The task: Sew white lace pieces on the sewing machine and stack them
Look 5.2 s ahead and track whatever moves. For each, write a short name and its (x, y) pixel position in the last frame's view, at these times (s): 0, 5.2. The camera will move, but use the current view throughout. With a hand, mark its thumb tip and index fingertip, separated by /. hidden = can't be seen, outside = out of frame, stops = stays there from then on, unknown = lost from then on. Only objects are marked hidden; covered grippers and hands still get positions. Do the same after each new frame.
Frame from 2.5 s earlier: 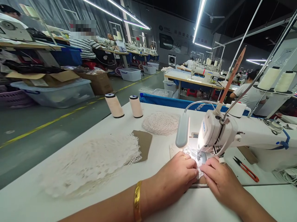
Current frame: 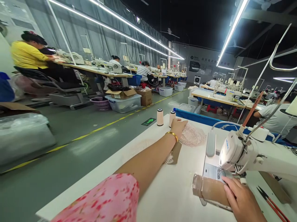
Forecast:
left hand: (186, 118)/(184, 118) (169, 154)/(161, 161)
right hand: (227, 185)/(221, 178) (225, 193)/(217, 186)

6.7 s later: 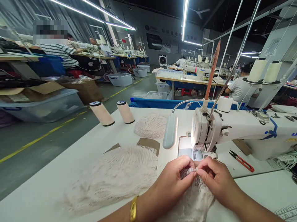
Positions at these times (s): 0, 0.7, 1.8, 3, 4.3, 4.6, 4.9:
white lace piece: (194, 194) (195, 195) (193, 197) (196, 192) (195, 174) (197, 164) (196, 160)
left hand: (196, 172)/(192, 177) (196, 172)/(191, 177) (198, 174)/(193, 177) (194, 171)/(194, 178) (186, 193)/(186, 192) unknown
right hand: (199, 170)/(199, 176) (200, 170)/(200, 178) (201, 171)/(202, 179) (202, 169)/(196, 171) (200, 196)/(201, 186) (204, 167)/(200, 170) (205, 160)/(202, 161)

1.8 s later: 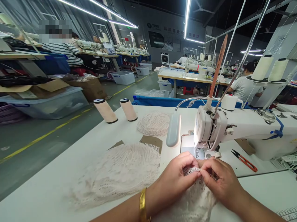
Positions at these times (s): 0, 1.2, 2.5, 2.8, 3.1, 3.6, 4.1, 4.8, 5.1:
white lace piece: (195, 194) (198, 190) (197, 172) (199, 162) (198, 158) (197, 163) (199, 167) (198, 157) (199, 156)
left hand: (200, 172)/(195, 175) (196, 169)/(196, 176) (188, 190)/(188, 189) unknown
right hand: (203, 169)/(204, 177) (204, 167)/(198, 169) (202, 193)/(203, 184) (206, 166)/(202, 169) (207, 158)/(204, 159) (206, 161)/(205, 165) (201, 180)/(207, 186) (205, 169)/(206, 173) (201, 169)/(198, 163)

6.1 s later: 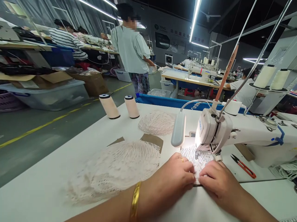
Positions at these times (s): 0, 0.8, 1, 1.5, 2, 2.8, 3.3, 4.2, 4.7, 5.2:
white lace piece: (198, 162) (197, 155) (196, 153) (193, 147) (193, 148) (190, 180) (200, 180) (199, 168) (197, 160) (196, 152)
left hand: (194, 181)/(190, 188) (191, 174)/(195, 180) (189, 172)/(197, 178) (193, 162)/(194, 169) (192, 159)/(193, 166) (190, 164)/(187, 172) (195, 174)/(193, 180) (193, 176)/(193, 186) (191, 173)/(189, 183) unknown
right hand: (204, 178)/(201, 186) (210, 173)/(199, 174) (211, 172)/(198, 172) (210, 168)/(198, 163) (209, 164)/(198, 157) (206, 175)/(197, 177) (208, 174)/(198, 177) (210, 175)/(198, 176) (210, 174)/(199, 175) (210, 172)/(198, 170)

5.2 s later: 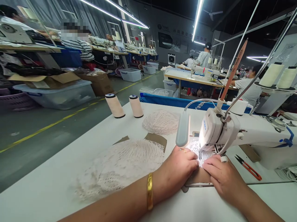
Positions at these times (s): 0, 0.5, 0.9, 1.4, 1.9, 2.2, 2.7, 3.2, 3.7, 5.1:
white lace piece: (200, 152) (197, 145) (196, 144) (191, 166) (192, 169) (188, 192) (189, 193) (191, 192) (192, 191) (194, 186)
right hand: (214, 172)/(201, 170) (214, 168)/(201, 157) (214, 168)/(201, 162) (199, 179)/(189, 174) (198, 181)/(194, 183) (206, 181)/(202, 188) (200, 185)/(207, 184) (203, 173)/(207, 178) (204, 171)/(204, 174) (205, 166)/(206, 170)

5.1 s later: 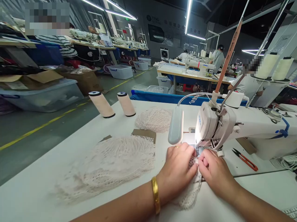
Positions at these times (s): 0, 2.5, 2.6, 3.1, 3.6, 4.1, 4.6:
white lace piece: (192, 182) (196, 154) (196, 155) (193, 157) (191, 153) (190, 149) (189, 145)
right hand: (203, 161)/(203, 166) (202, 157)/(201, 162) (202, 156)/(201, 162) (204, 166)/(204, 176) (206, 164)/(200, 166) (209, 166)/(200, 169) (206, 161)/(198, 161)

